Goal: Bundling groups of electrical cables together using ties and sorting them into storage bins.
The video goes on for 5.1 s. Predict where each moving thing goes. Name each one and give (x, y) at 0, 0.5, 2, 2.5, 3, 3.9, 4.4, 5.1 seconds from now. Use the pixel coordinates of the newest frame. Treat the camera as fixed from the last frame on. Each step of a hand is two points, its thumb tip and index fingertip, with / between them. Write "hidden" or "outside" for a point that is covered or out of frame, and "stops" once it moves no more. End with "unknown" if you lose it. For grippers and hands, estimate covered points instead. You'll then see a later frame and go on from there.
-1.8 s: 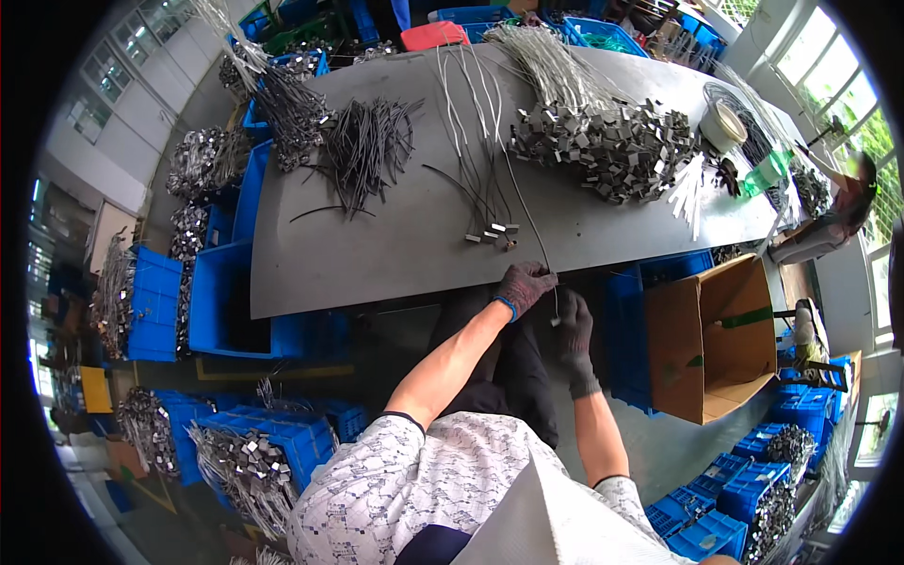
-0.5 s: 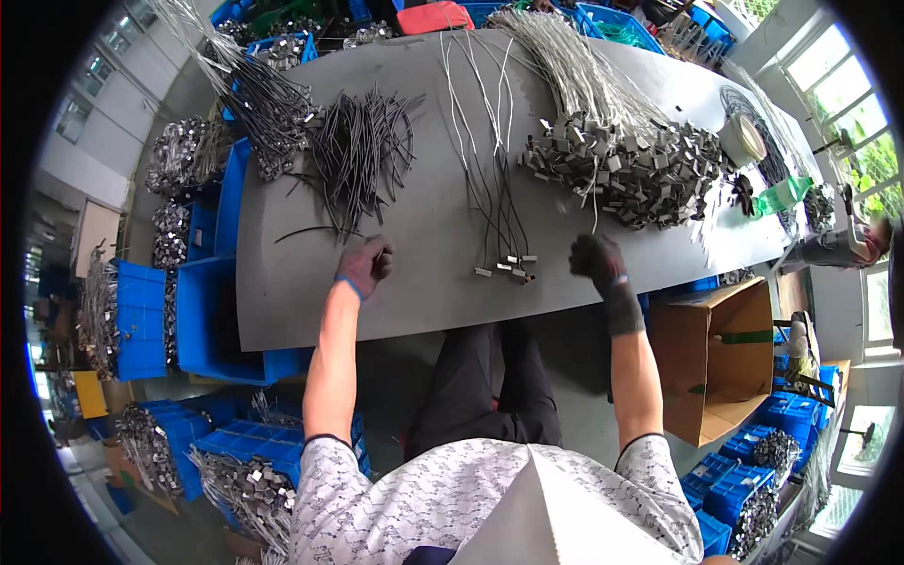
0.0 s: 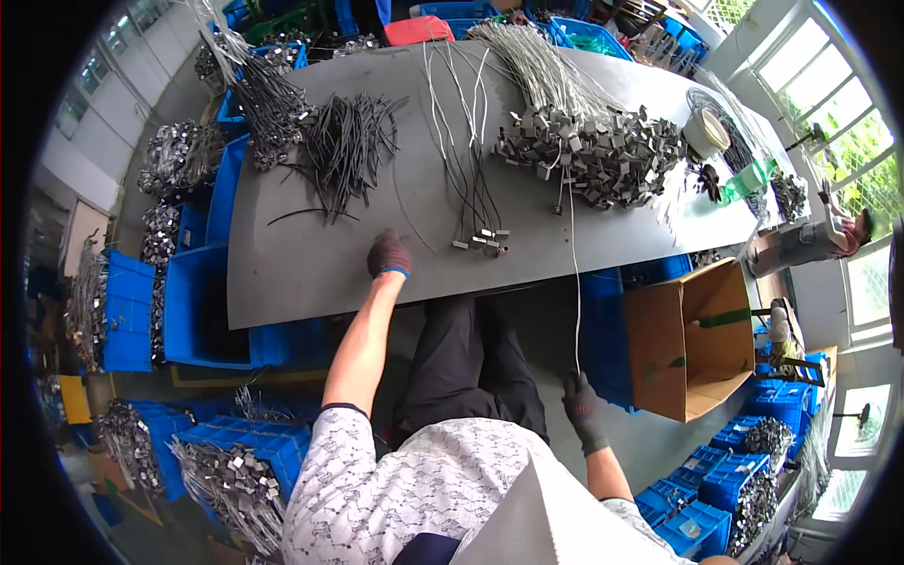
white cable with metal end: (575, 261) hidden (548, 349) (544, 336) (519, 148) (466, 146) hidden hidden
black sleeve tube: (400, 205) (404, 205) (522, 264) (520, 190) (538, 214) hidden hidden hidden
white cable with metal end: hidden hidden hidden hidden hidden (560, 176) (555, 174) (581, 308)
black sleeve tube: hidden hidden hidden hidden hidden (343, 201) (359, 236) (517, 248)
left hand: (402, 243)/(395, 237) (406, 242)/(402, 245) (548, 284)/(547, 284) (532, 216)/(531, 224) (551, 282)/(543, 284) (364, 215)/(352, 226) (388, 255)/(391, 262) (542, 274)/(542, 277)

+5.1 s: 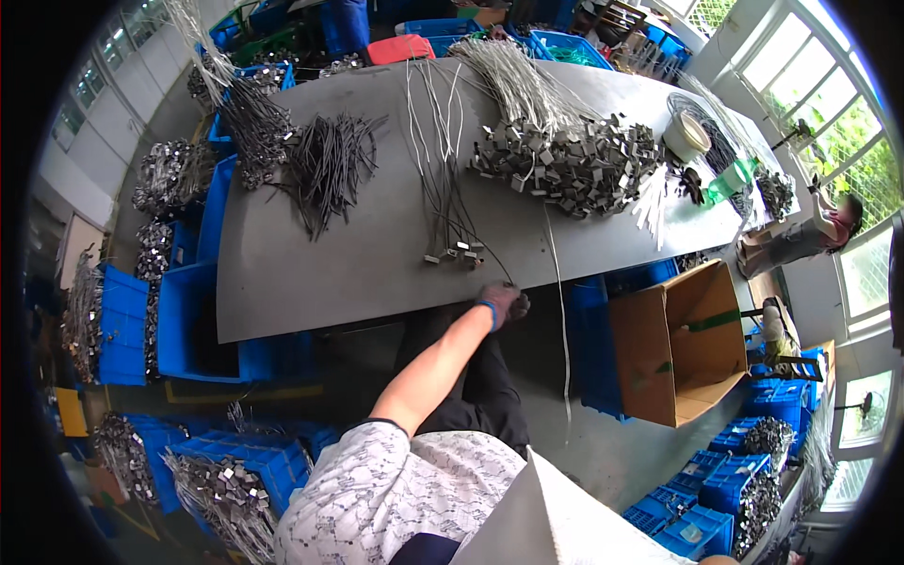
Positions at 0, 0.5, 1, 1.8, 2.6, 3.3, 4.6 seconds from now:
white cable with metal end: (564, 318) (527, 343) (526, 345) (485, 184) (388, 177) stops
black sleeve tube: (494, 260) (491, 212) (497, 223) (506, 241) (403, 226) stops
white cable with metal end: hidden hidden hidden hidden (511, 153) (557, 289) (525, 333)
black sleeve tube: hidden hidden hidden hidden (306, 218) (428, 237) (476, 190)
left hand: (519, 284)/(520, 288) (513, 251)/(513, 256) (501, 242)/(503, 246) (530, 320)/(529, 317) (319, 236)/(316, 238) (459, 267)/(459, 266) (492, 221)/(493, 223)
right hand: (558, 482)/(559, 481) (537, 485)/(537, 483) (548, 501)/(545, 496) (547, 336)/(543, 329) (516, 188)/(507, 177) (561, 444)/(559, 445) (550, 494)/(552, 496)

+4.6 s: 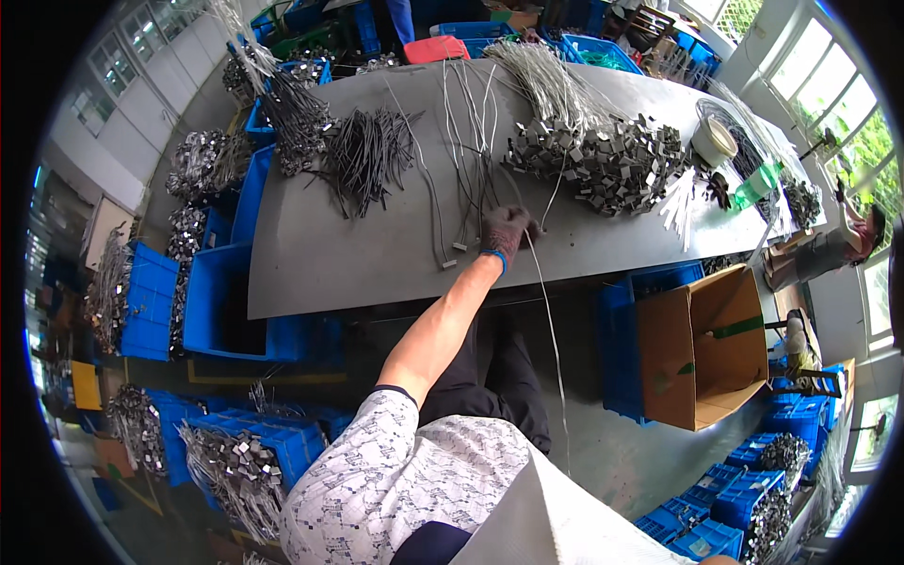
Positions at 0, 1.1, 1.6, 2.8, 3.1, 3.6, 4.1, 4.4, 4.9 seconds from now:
white cable with metal end: (551, 325) (460, 167) hidden hidden hidden hidden hidden hidden hidden
black sleeve tube: (508, 181) (469, 202) hidden hidden hidden hidden hidden hidden hidden
white cable with metal end: (559, 181) (555, 191) (568, 195) (557, 316) (551, 322) (526, 163) (452, 155) (431, 162) (431, 162)
black sleeve tube: hidden hidden (372, 195) (512, 162) (522, 194) (544, 224) (464, 194) (445, 208) (445, 208)
white cable with metal end: hidden hidden hidden hidden hidden hidden hidden (554, 158) (569, 202)
left hand: (523, 211)/(525, 213) (480, 232)/(478, 232) (387, 216)/(378, 217) (538, 192)/(539, 196) (534, 227)/(533, 229) (565, 289)/(558, 294) (480, 226)/(476, 232) (362, 213)/(347, 213) (365, 227)/(359, 231)
right hand: (565, 494)/(566, 495) (524, 236)/(535, 229) (547, 230)/(551, 237) (559, 494)/(560, 491) (561, 493)/(560, 487) (569, 343)/(570, 335) (541, 217)/(550, 212) (559, 171)/(571, 172) (548, 283)/(548, 272)

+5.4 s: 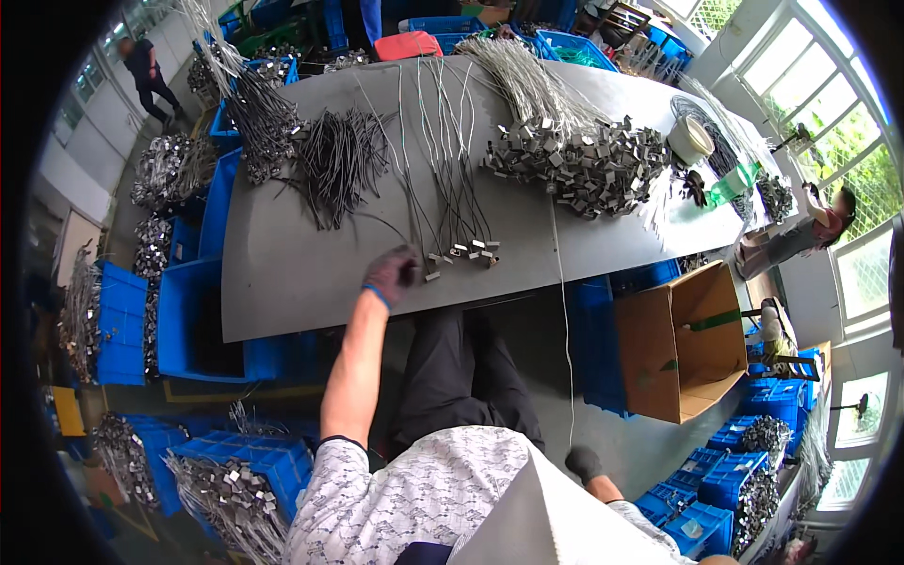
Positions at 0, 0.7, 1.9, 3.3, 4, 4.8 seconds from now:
white cable with metal end: (565, 311) (547, 336) (469, 176) hidden hidden hidden
black sleeve tube: (384, 223) (511, 195) (478, 213) hidden hidden hidden
white cable with metal end: hidden hidden hidden (547, 180) (558, 253) (535, 325)
black sleeve tube: hidden hidden hidden (315, 211) (385, 210) (443, 131)
left hand: (410, 251)/(411, 253) (534, 225)/(535, 230) (494, 256)/(497, 263) (341, 231)/(335, 238) (420, 248)/(425, 248) (515, 184)/(516, 189)
right hand: (568, 454)/(572, 458) (548, 502)/(550, 499) (494, 312)/(495, 297) (539, 182)/(549, 194) (557, 382)/(554, 383) (556, 484)/(555, 481)

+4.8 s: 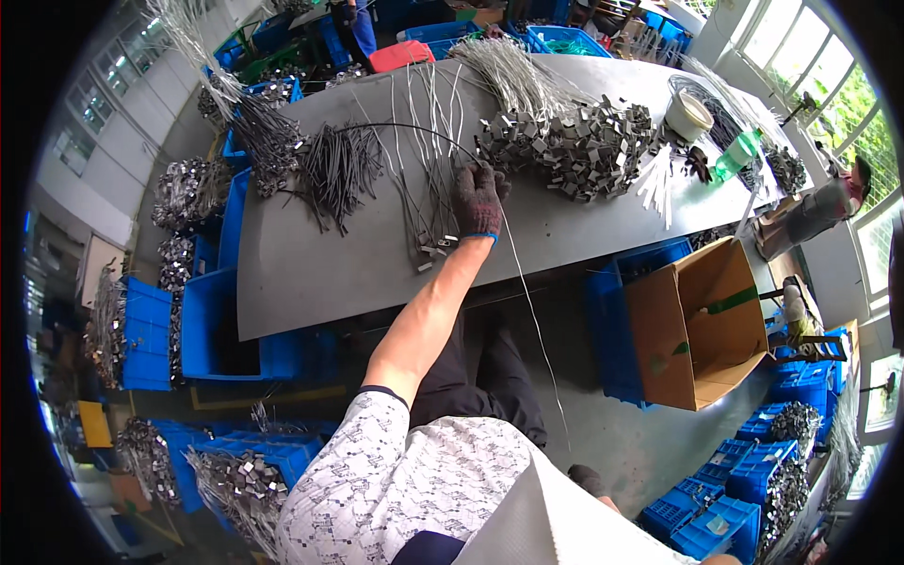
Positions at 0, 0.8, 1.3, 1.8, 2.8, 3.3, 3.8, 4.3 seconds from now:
white cable with metal end: (533, 311) (484, 149) (416, 160) hidden hidden hidden hidden hidden
black sleeve tube: (417, 129) (504, 210) (431, 198) hidden hidden hidden hidden hidden
white cable with metal end: hidden hidden hidden (550, 166) (546, 316) (532, 326) (526, 312) (516, 313)
black sleeve tube: hidden hidden hidden (324, 219) (372, 225) (486, 212) (489, 261) (407, 157)
left hand: (490, 170)/(493, 175) (520, 277)/(517, 282) (434, 223)/(430, 227) (348, 235)/(343, 241) (401, 254)/(401, 255) (528, 275)/(525, 274) (515, 275)/(513, 274) (453, 185)/(453, 181)
right hand: (570, 478)/(569, 475) (528, 282)/(525, 277) (530, 164)/(550, 150) (541, 190)/(555, 191) (580, 470)/(580, 472) (569, 446)/(569, 443) (580, 463)/(578, 458) (591, 466)/(590, 459)

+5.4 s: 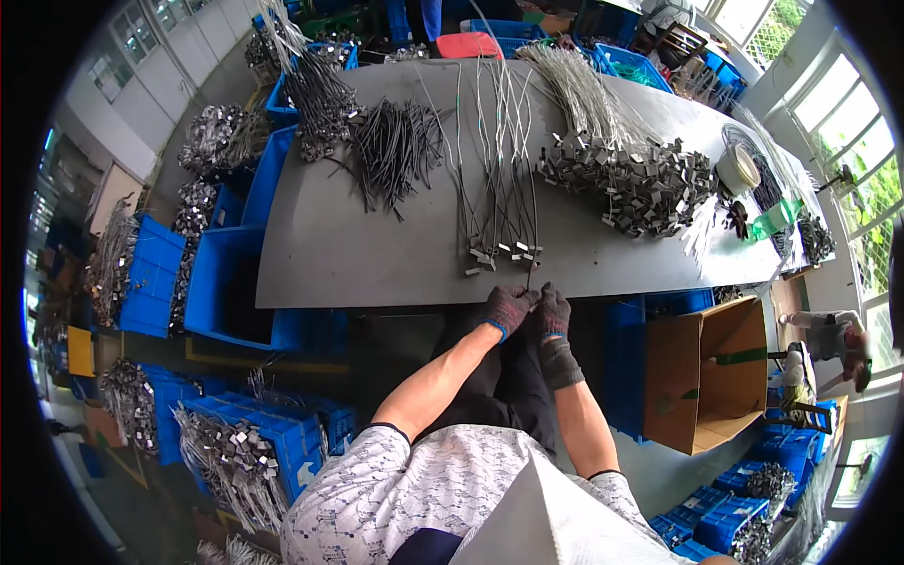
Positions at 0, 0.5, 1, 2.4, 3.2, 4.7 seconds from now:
white cable with metal end: hidden (610, 199) (616, 239) (583, 332) (556, 355) (555, 186)
black sleeve tube: hidden hidden (390, 206) (534, 193) (530, 222) (560, 240)
left hand: (538, 293)/(529, 297) (418, 217)/(405, 223) (399, 232)/(397, 236) (555, 237)/(556, 231) (548, 268)/(551, 272) (560, 299)/(555, 295)
right hand: (535, 291)/(546, 285) (603, 219)/(620, 216) (596, 322)/(591, 323) (562, 498)/(561, 494) (559, 514)/(562, 510) (544, 319)/(552, 295)

